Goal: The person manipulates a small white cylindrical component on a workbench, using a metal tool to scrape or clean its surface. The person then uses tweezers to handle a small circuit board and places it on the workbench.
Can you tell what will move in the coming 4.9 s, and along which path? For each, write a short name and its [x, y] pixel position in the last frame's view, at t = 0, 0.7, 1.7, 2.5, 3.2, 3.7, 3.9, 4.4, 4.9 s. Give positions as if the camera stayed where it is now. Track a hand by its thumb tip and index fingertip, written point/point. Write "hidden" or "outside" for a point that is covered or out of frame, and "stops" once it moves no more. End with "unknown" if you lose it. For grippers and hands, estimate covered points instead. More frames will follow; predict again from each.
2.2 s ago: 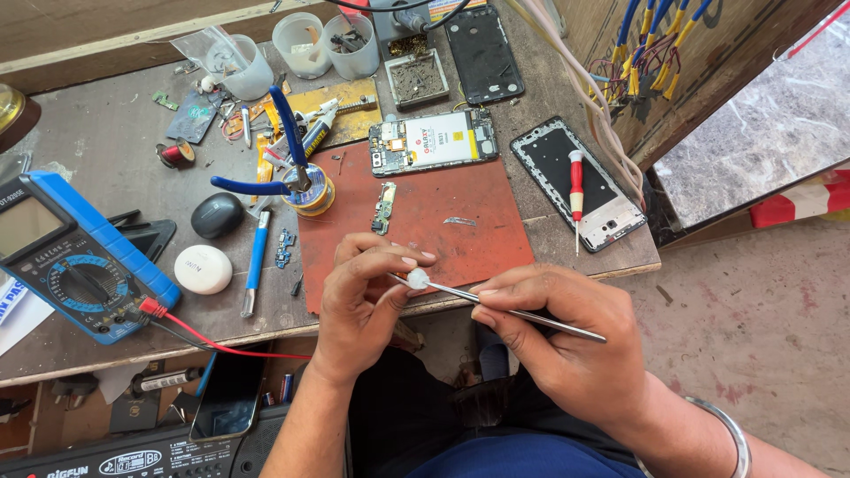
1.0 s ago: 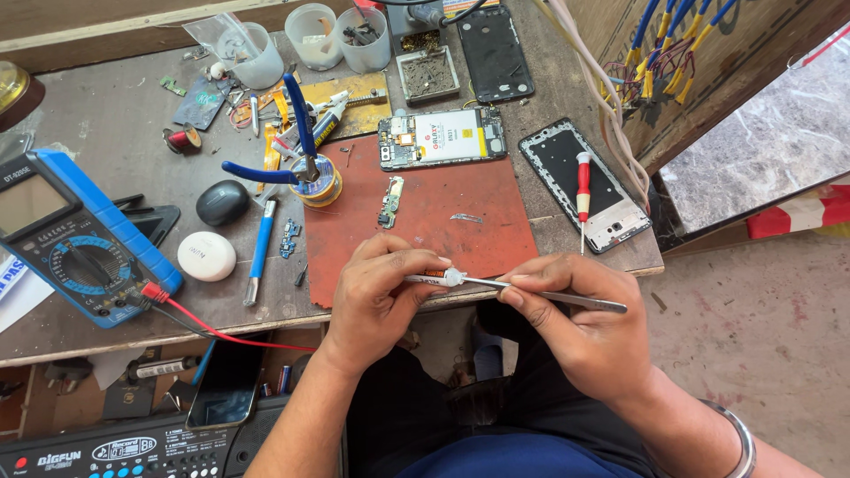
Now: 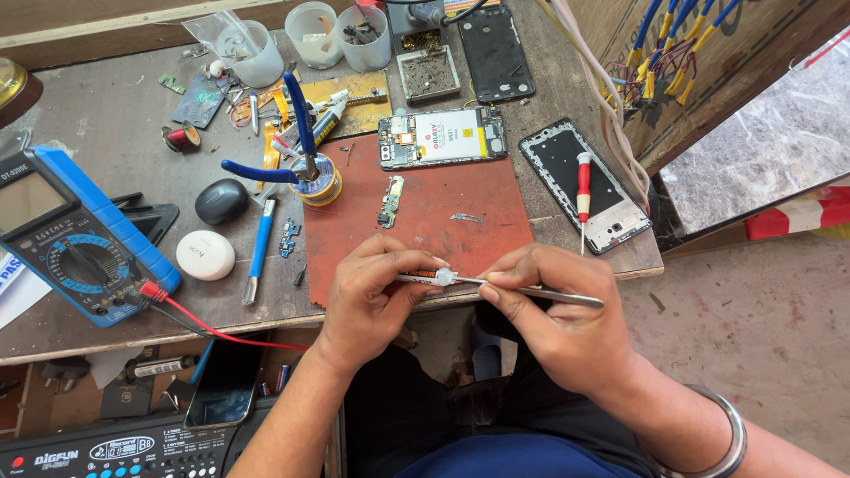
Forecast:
white flux syringe tube: [422, 278] [419, 273] [532, 397] [548, 425] [393, 300] [399, 331] [399, 339] [407, 341] [413, 347]
metal tweezers: [531, 291] [522, 285] hidden hidden [493, 351] [480, 374] [477, 374] [479, 370] [480, 384]
left hand: [430, 288]/[437, 262] [431, 285]/[435, 261] [555, 396]/[534, 356] [582, 429]/[560, 384] [356, 283]/[361, 261] [356, 285]/[378, 303] [344, 295]/[371, 309] [362, 302]/[385, 312] [376, 303]/[396, 316]
right hand: [490, 290]/[501, 289] [464, 278]/[474, 280] [516, 329]/[504, 335] [507, 321]/[495, 346] [514, 367]/[486, 345] [494, 388]/[480, 380] [492, 387]/[479, 381] [493, 386]/[477, 377] [494, 400]/[482, 392]

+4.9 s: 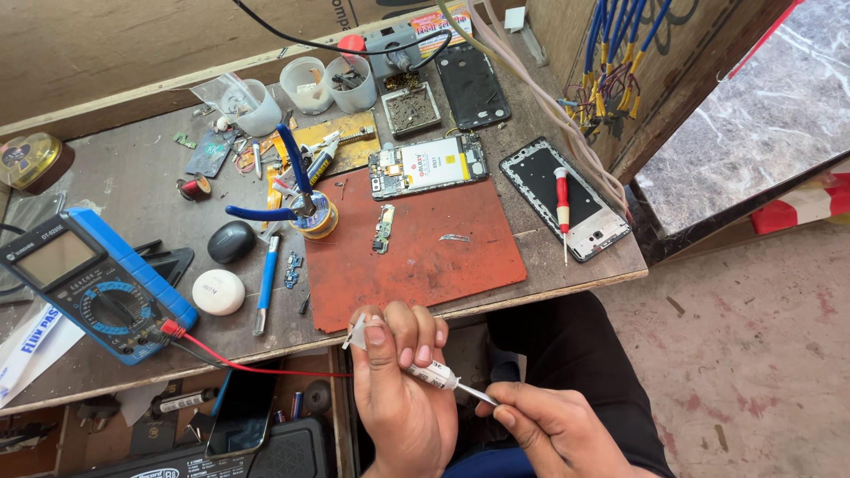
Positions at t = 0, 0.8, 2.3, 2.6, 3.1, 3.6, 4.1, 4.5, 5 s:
white flux syringe tube: [409, 362] [417, 365] [511, 416] [392, 342] [309, 326] [356, 296] [347, 307] [316, 272] [330, 256]
metal tweezers: [485, 397] [485, 398] hidden [474, 385] [522, 353] [517, 353] [517, 351] [518, 352] [524, 323]
left hand: [371, 323]/[392, 334] [381, 325]/[402, 334] [517, 405]/[515, 361] [353, 338]/[377, 303] [305, 344]/[310, 301] [347, 313]/[334, 284] [344, 324]/[324, 317] [320, 292]/[308, 295] [350, 273]/[339, 268]
right hand: [499, 412]/[488, 405] [499, 411]/[486, 410] [502, 403]/[486, 381] [497, 395]/[500, 422] [547, 363]/[536, 396] [539, 352]/[523, 391] [540, 347]/[519, 385] [531, 347]/[501, 370] [540, 325]/[502, 318]

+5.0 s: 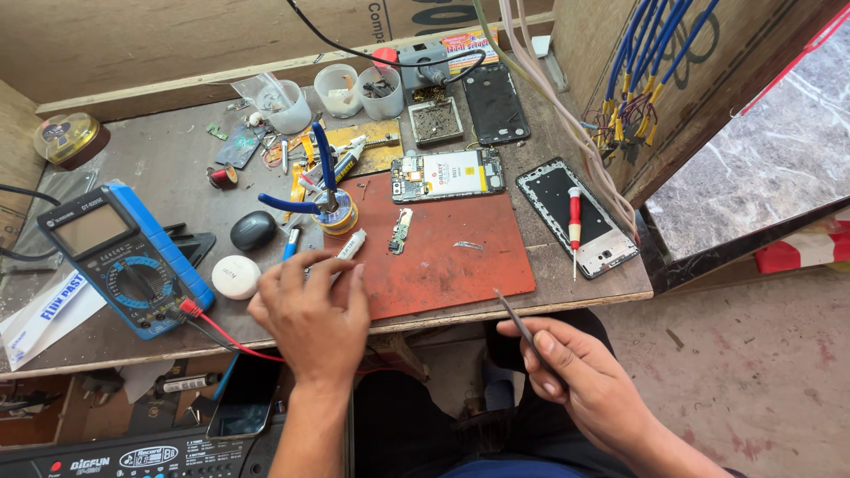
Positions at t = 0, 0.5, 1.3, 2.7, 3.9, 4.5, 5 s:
white flux syringe tube: [345, 254] hidden hidden hidden [354, 237] stops
metal tweezers: [527, 336] [536, 290] [464, 224] [455, 249] [471, 260] [466, 273] [466, 273]
small circuit board: [400, 231] [400, 231] [423, 245] [424, 244] [426, 252] stops
left hand: [363, 272]/[352, 266] [400, 244]/[384, 227] [405, 251]/[402, 233] [408, 247]/[407, 236] [411, 266]/[409, 251] [411, 273]/[410, 259] [411, 273]/[409, 261]
right hand: [542, 339]/[506, 330] [555, 310]/[540, 290] [475, 238]/[473, 225] [459, 254]/[464, 249] [477, 272]/[470, 259] [479, 286]/[471, 271] [477, 287]/[471, 273]

